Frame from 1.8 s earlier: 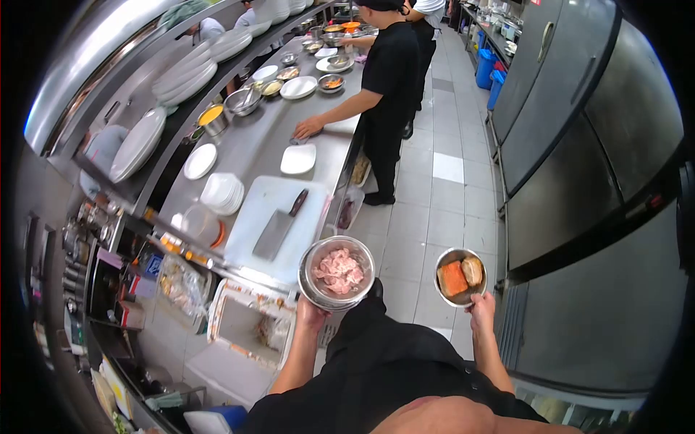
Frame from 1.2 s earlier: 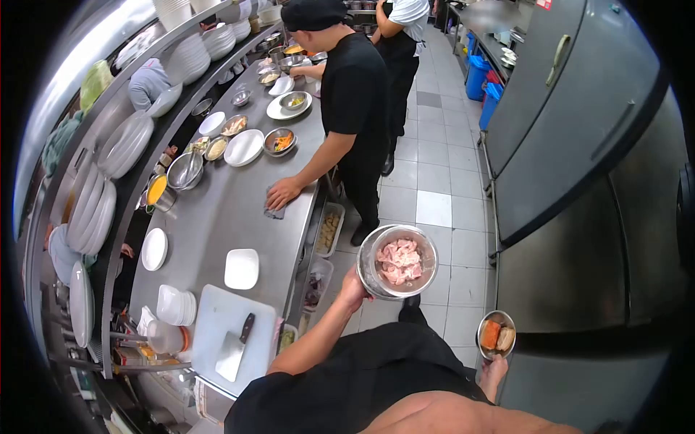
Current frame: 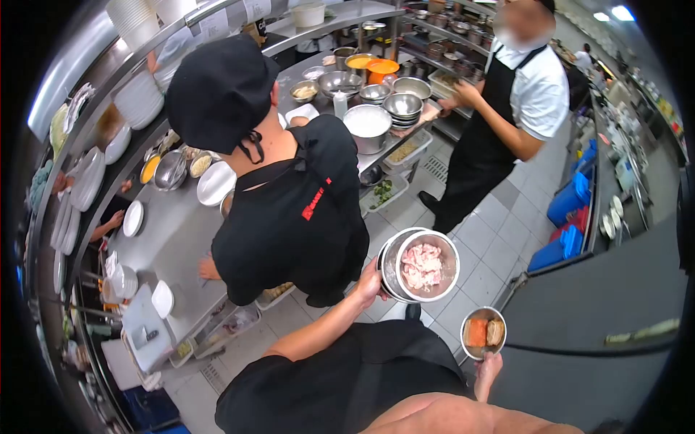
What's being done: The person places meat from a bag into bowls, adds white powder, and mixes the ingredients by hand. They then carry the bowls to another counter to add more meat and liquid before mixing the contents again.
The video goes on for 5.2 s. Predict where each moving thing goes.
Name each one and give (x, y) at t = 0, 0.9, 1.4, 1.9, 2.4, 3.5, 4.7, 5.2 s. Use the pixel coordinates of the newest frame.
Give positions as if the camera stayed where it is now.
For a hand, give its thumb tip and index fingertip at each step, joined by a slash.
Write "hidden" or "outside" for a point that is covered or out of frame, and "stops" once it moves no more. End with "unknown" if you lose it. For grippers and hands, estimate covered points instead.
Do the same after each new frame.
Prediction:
small steel bowl with cooked pork chunks: (483, 333) (428, 110) (314, 73) (286, 94) stops
steel bowl of pink raw meat: (426, 266) (405, 153) (352, 143) (341, 152) (332, 140) (368, 91) (333, 112) (333, 112)
steel bowl of flour-coated pale meat: hidden hidden hidden hidden hidden (333, 157) (360, 125) (389, 62)
left hand: (386, 269)/(392, 255) (378, 161)/(374, 156) (342, 148)/(335, 148) (337, 156)/(335, 162) (328, 144)/(327, 148) (328, 169)/(326, 168) (348, 152)/(336, 151) (356, 161)/(346, 164)
right hand: (489, 350)/(488, 346) (446, 119)/(446, 118) (325, 74)/(325, 77) (293, 92)/(293, 93) (298, 91)/(298, 94) (379, 78)/(379, 77) (373, 115)/(373, 113) (398, 66)/(395, 66)

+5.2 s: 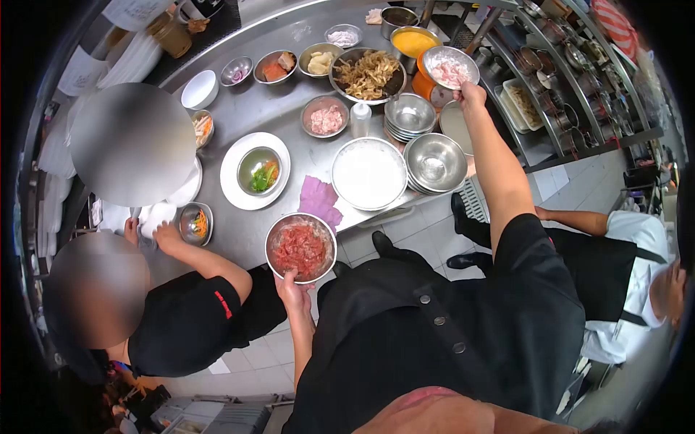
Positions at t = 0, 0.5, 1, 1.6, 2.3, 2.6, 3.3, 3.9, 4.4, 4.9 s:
steel bowl of flour-coated pale meat: (450, 68) (448, 66) (448, 67) (494, 128) (480, 185) (468, 176) (446, 169) stops
steel bowl of red raw meat: (300, 247) (305, 232) (338, 190) (437, 76) (444, 64) (447, 64) (350, 169) (357, 188) (351, 187) (327, 154)
left hand: (293, 267)/(285, 255) (301, 251)/(290, 242) (327, 209)/(317, 195) (424, 81)/(423, 80) (433, 65)/(430, 69) (429, 61)/(424, 67) (330, 192)/(324, 179) (337, 204)/(335, 202) (327, 199)/(324, 198) (309, 168)/(307, 164)
right hand: (461, 80)/(458, 78) (477, 82)/(473, 87) (480, 69)/(484, 84) (508, 145)/(507, 144) (499, 195)/(500, 193) (492, 182)/(497, 188) (381, 188)/(377, 186) (353, 193)/(344, 170) (345, 208)/(328, 184) (342, 154)/(335, 150)

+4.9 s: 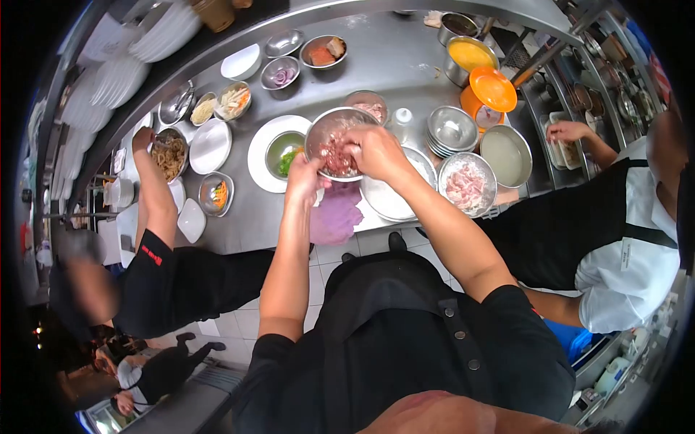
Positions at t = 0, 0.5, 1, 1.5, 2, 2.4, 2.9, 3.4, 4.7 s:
steel bowl of flour-coated pale meat: (467, 184) (467, 184) (467, 184) (467, 186) (465, 186) (467, 186) (479, 190) (461, 171) (452, 190)
steel bowl of red raw meat: (343, 144) (367, 69) stops
translucent plastic squeeze bottle: (403, 124) (403, 124) (403, 124) (403, 124) (403, 124) (403, 124) (404, 125) (422, 119) (378, 134)
left hand: (322, 155)/(321, 151) (353, 72)/(352, 72) (342, 108)/(335, 108) (434, 20)/outside (372, 95)/(344, 63) (321, 66)/(312, 58) (406, 140)/(401, 112) (404, 124)/(418, 98) (352, 74)/(337, 69)
right hand: (354, 146)/(348, 141) (436, 115)/(437, 119) (478, 207)/(480, 213) (489, 202)/(499, 197) (490, 201)/(497, 201) (490, 202)/(493, 206) (499, 208)/(497, 205) (484, 192)/(482, 189) (475, 208)/(474, 206)

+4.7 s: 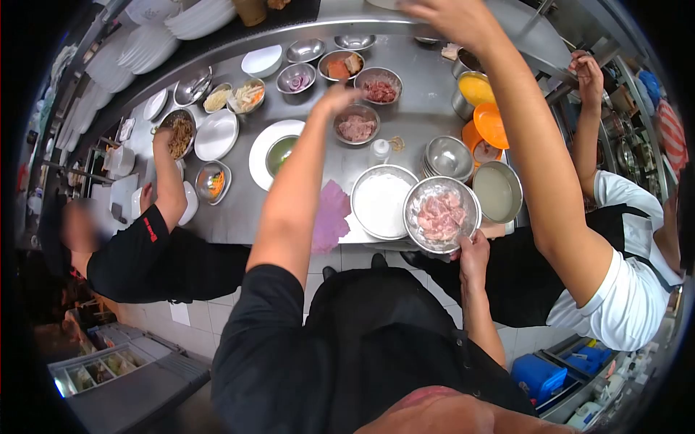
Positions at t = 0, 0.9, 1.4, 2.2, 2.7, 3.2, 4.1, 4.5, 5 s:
steel bowl of flour-coated pale meat: (441, 215) (359, 211) (304, 258) (236, 345) (194, 369) (157, 361) (113, 322) (97, 301) (85, 294)
left hand: (364, 89)/(351, 83) (329, 215)/(326, 216) (284, 276)/(281, 276) (229, 360)/(229, 363) (196, 380)/(199, 385) (160, 372)/(161, 375) (113, 331)/(114, 332) (97, 309)/(97, 310) (85, 300)/(85, 301)
right hand: (461, 234)/(460, 232) (396, 195)/(395, 198) (372, 220)/(366, 213) (233, 338)/(228, 334) (194, 374)/(184, 372) (157, 364)/(152, 364) (110, 326)/(106, 324) (97, 305)/(96, 304) (86, 299)/(84, 298)

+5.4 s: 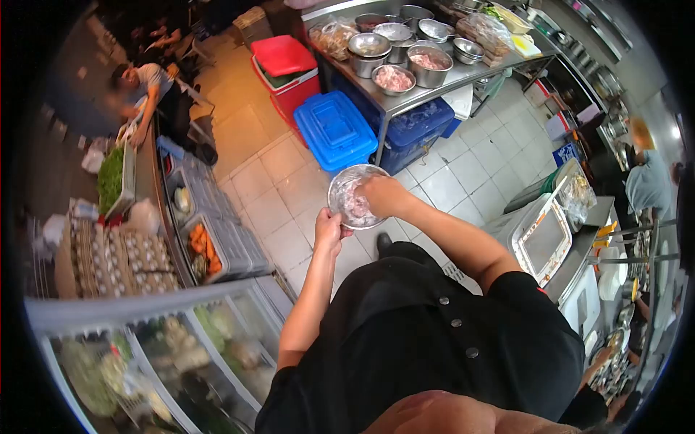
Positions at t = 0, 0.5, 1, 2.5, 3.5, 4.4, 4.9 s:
steel bowl of flour-coated pale meat: (359, 196) (311, 117) (319, 86) (378, 97) (510, 325) (532, 418) outside
left hand: (342, 211)/(338, 210) (302, 127)/(298, 127) (308, 93)/(305, 93) (359, 91)/(358, 91) (512, 306)/(515, 305) (534, 408)/(536, 406) outside
right hand: (371, 197)/(362, 190) (409, 64)/(410, 66) (391, 74)/(397, 73) (376, 85)/(381, 83) (509, 324)/(517, 320) (528, 412)/(530, 414) outside

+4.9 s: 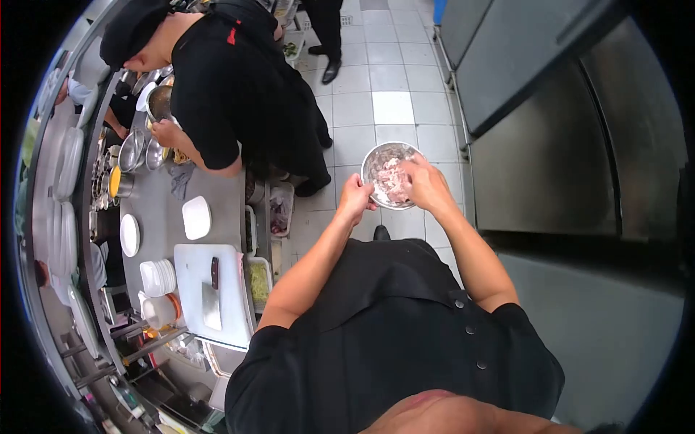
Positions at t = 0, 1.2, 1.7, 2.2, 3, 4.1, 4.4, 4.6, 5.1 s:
steel bowl of flour-coated pale meat: (393, 176) outside (200, 15) (189, 33) (176, 52) hidden hidden hidden hidden
left hand: (372, 183)/(367, 182) outside (207, 13)/(206, 14) (194, 31)/(193, 33) (370, 74)/(374, 82) (479, 225)/(489, 235) (486, 234)/(488, 235) (471, 263)/(472, 264) (428, 407)/(432, 406)
right hand: (404, 184)/(399, 171) (446, 45)/(447, 48) (403, 6)/(405, 7) outside (340, 10)/(340, 9) (314, 173)/(313, 170) (312, 227)/(310, 220) (298, 307)/(297, 301) (301, 399)/(299, 396)

